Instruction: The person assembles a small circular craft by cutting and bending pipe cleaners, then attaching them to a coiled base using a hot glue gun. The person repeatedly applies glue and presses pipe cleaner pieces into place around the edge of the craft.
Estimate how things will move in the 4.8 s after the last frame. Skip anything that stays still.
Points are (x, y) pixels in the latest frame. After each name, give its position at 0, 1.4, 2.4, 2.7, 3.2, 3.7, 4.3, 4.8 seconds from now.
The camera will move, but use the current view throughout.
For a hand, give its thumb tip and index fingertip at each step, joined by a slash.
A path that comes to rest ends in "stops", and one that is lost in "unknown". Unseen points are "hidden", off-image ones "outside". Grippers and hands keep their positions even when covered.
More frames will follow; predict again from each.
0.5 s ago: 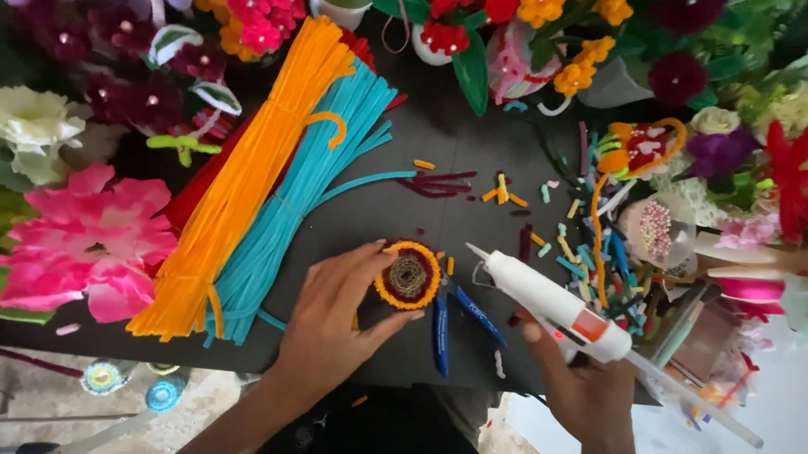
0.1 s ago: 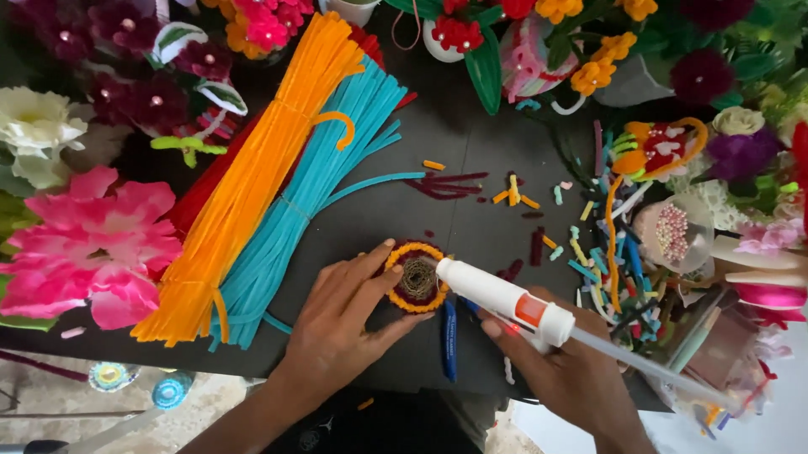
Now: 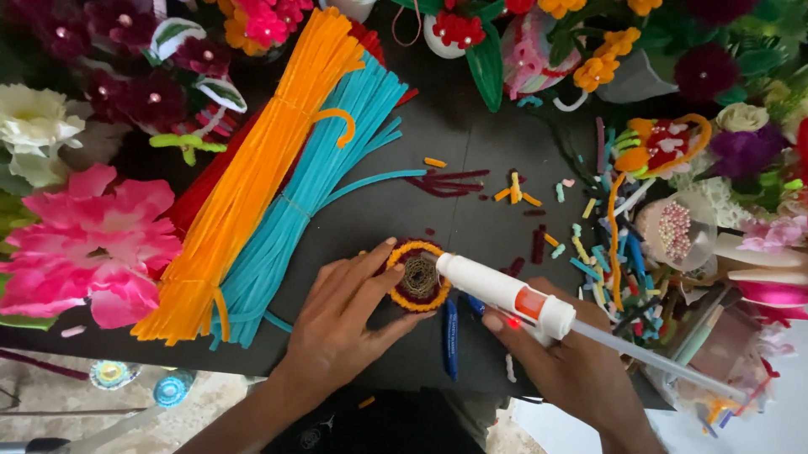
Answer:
white hot glue gun: (508, 296) (489, 291) (492, 290) (492, 289) (498, 291) (501, 292) (507, 299) (509, 301)
left hand: (424, 317)/(400, 272) (425, 315)/(382, 253) stops
right hand: (493, 321)/(513, 322) (477, 319)/(499, 307) (479, 318)/(511, 312) (481, 317)/(506, 309) (485, 321)/(519, 318) (488, 323)/(513, 308) (494, 329)/(524, 322) (498, 334)/(519, 313)

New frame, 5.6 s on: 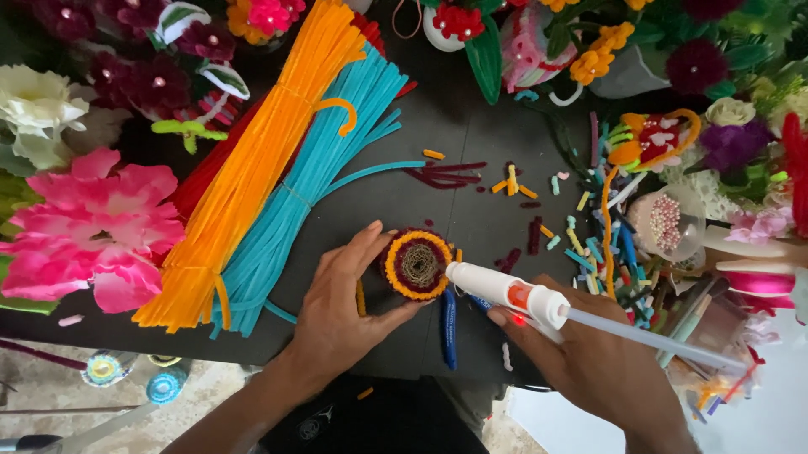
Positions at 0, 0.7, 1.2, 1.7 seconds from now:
white hot glue gun: (509, 293) (505, 299) (502, 302) (493, 303)
right hand: (501, 327)/(524, 299) (501, 339)/(527, 305) (500, 343)/(524, 304) (491, 340)/(518, 315)

